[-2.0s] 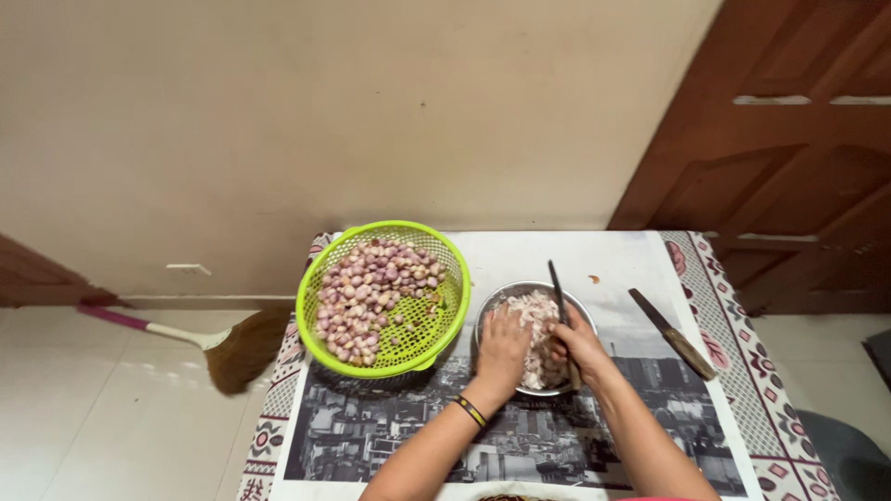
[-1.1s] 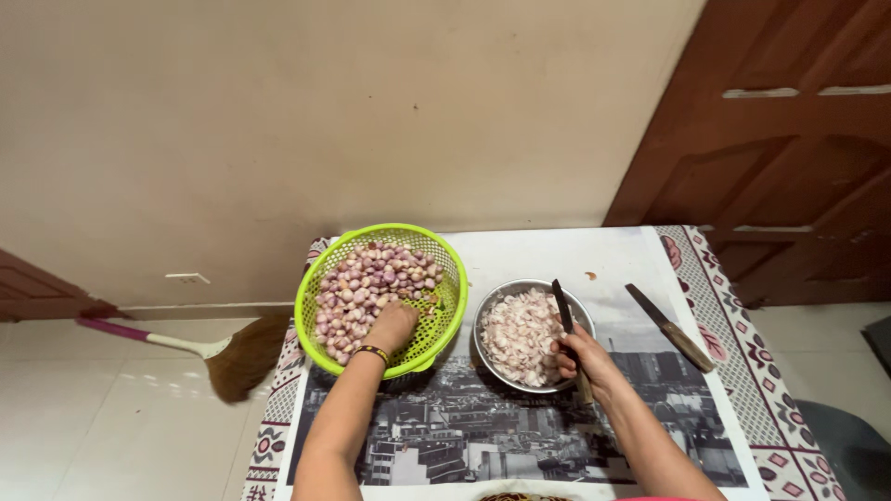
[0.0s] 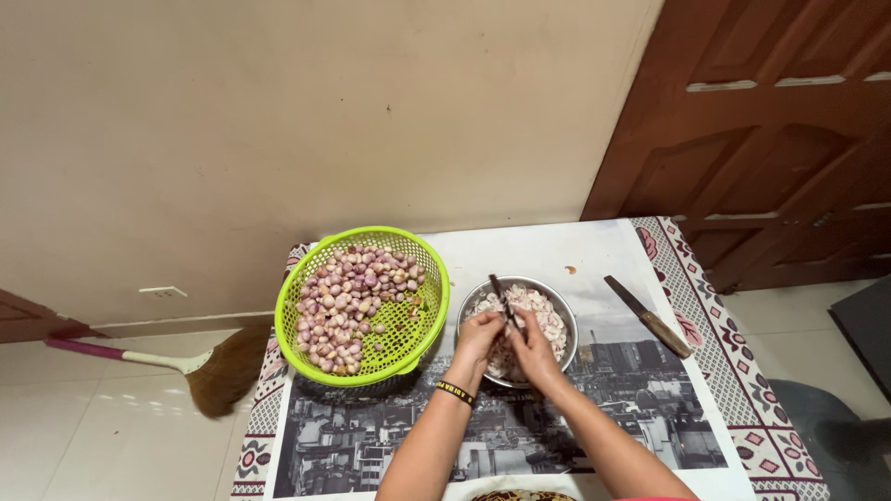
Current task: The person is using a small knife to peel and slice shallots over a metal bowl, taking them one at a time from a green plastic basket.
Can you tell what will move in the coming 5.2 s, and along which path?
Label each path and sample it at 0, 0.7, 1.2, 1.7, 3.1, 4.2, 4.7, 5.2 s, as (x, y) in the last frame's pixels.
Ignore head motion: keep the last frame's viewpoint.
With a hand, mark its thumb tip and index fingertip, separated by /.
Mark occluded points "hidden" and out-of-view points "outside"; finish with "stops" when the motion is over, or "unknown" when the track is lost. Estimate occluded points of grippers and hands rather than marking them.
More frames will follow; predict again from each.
small knife with dark blade: (514, 323) (508, 329) (508, 327) (507, 329) (527, 339) (503, 332) stops
left hand: (503, 319)/(505, 317) (498, 313)/(501, 312) (499, 317)/(503, 315) (497, 315)/(501, 313) (376, 317)/(378, 317) (494, 312)/(495, 307) stops

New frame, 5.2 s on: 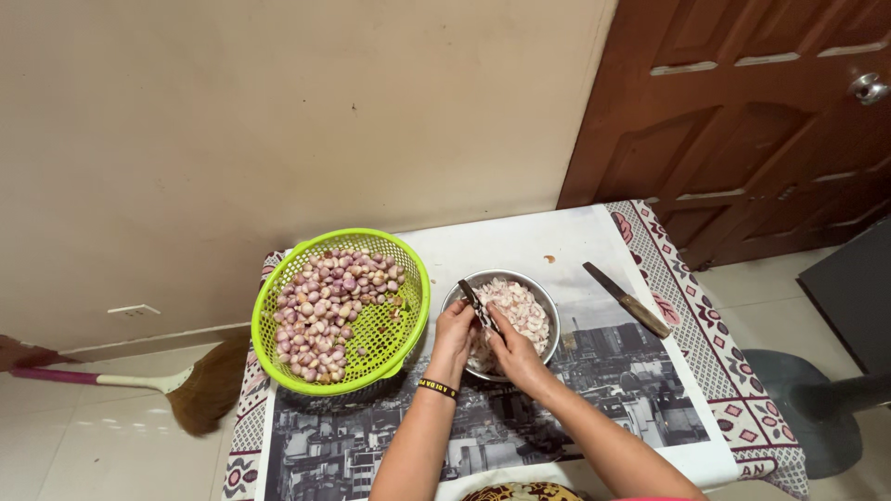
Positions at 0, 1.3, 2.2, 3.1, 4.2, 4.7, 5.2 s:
small knife with dark blade: (487, 324) (492, 308) (482, 309) (484, 307) (480, 315) (480, 314) (507, 333)
right hand: (488, 331)/(487, 300) (489, 311)/(492, 283) (488, 323)/(488, 293) (484, 313)/(487, 292) (481, 320)/(483, 296) (480, 318)/(482, 296) (501, 316)/(495, 295)

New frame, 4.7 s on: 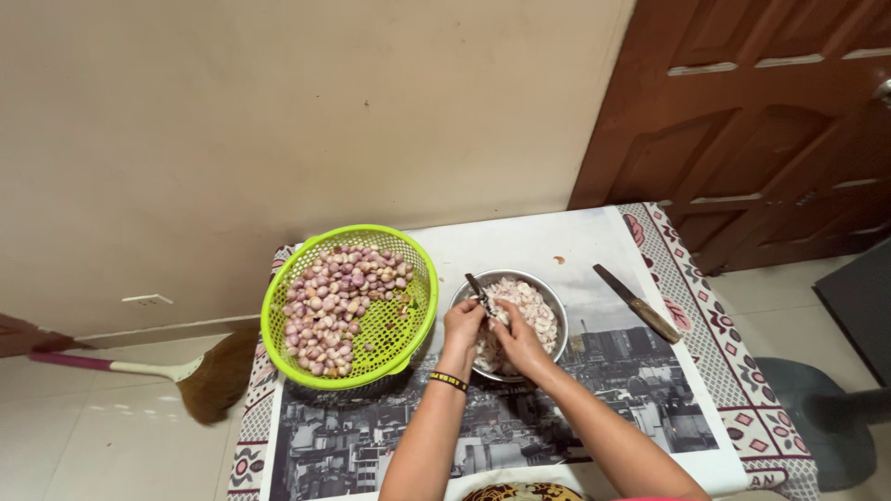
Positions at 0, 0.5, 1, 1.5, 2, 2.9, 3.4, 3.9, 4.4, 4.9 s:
small knife with dark blade: (493, 315) (518, 335) (519, 330) (514, 329) (500, 320) (505, 315) stops
small purple shallot: hidden hidden hidden (474, 293) (487, 304) (495, 309) (502, 307) stops
left hand: (484, 305)/(486, 304) (479, 314)/(477, 310) (367, 334)/(370, 334) (474, 295)/(478, 292) (492, 302)/(495, 299) (496, 307)/(497, 306) stops
right hand: (492, 319)/(495, 297) (513, 318)/(508, 297) (519, 319)/(513, 305) (517, 318)/(508, 303) (503, 327)/(504, 298) (507, 325)/(509, 300) (511, 317)/(513, 302) (508, 318)/(511, 307) (508, 310)/(512, 300) (512, 319)/(514, 300)

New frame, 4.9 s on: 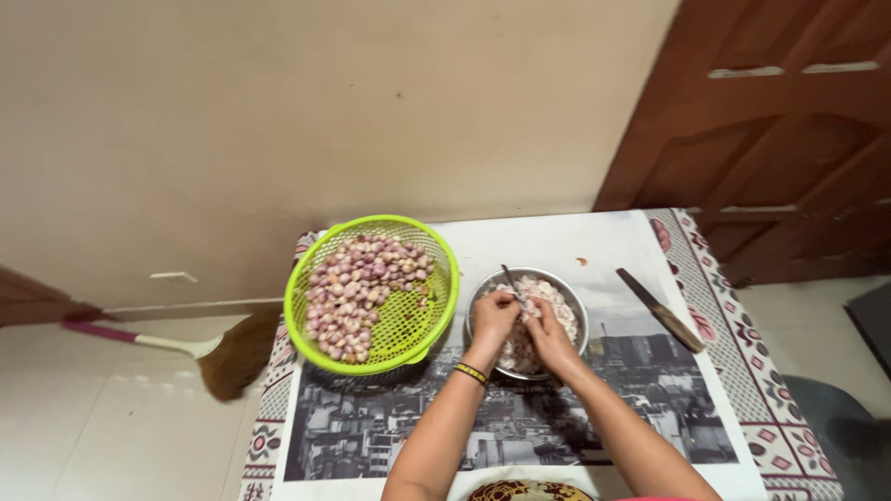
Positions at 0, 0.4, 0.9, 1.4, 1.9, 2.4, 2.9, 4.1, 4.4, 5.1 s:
small knife with dark blade: (525, 306) (544, 332) (542, 334) (536, 325) (525, 325) (518, 320) stops
small purple shallot: hidden hidden hidden (483, 291) (509, 297) (504, 307) stops
left hand: (516, 302)/(515, 299) (476, 290)/(472, 293) (377, 305)/(378, 305) (476, 290)/(482, 283) (505, 298)/(507, 291) (504, 299)/(505, 298) stops

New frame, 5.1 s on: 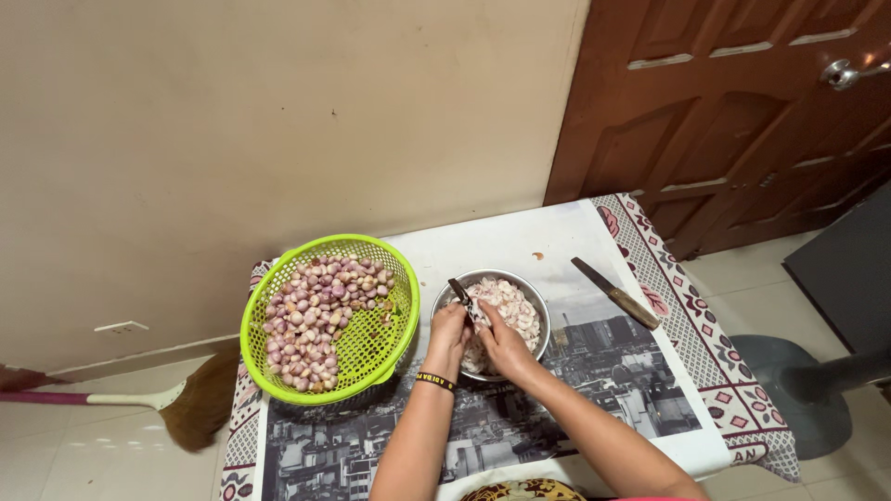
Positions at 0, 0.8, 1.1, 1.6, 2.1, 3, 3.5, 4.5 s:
small knife with dark blade: (477, 319) (479, 316) (487, 308) (479, 316) (495, 338) (499, 333) (490, 332) (480, 320)
small purple shallot: hidden hidden hidden hidden hidden (406, 299) (474, 306) (467, 309)
left hand: (467, 302)/(472, 303) (467, 304)/(469, 300) (474, 308)/(476, 305) (471, 306)/(473, 304) (479, 319)/(475, 319) (405, 295)/(407, 293) (469, 303)/(475, 308) (470, 302)/(470, 303)
right hand: (478, 325)/(480, 300) (479, 325)/(482, 296) (482, 311)/(487, 301) (478, 319)/(480, 298) (489, 318)/(483, 314) (495, 315)/(483, 322) (490, 324)/(483, 300) (484, 329)/(482, 299)

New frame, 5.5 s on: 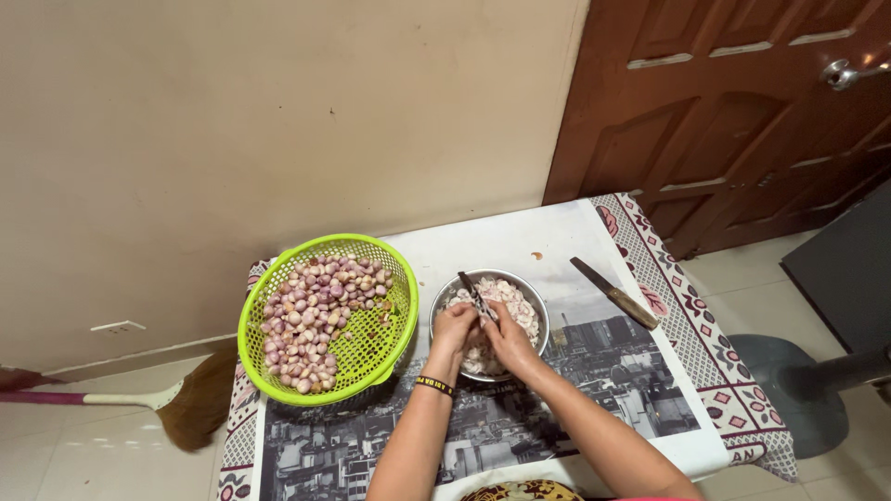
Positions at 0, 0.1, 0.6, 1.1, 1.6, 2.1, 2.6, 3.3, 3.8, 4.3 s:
small knife with dark blade: (484, 312) (487, 310) (487, 310) (485, 309) (478, 315) (487, 313) (503, 330) (502, 336) (492, 335) (488, 309)
left hand: (474, 307)/(478, 306) (477, 308)/(480, 306) (476, 309)/(480, 308) (476, 307)/(480, 306) (471, 307)/(478, 305) (479, 311)/(481, 311) (357, 326)/(362, 322) (367, 303)/(374, 300) (459, 301)/(457, 296) (475, 313)/(476, 310)

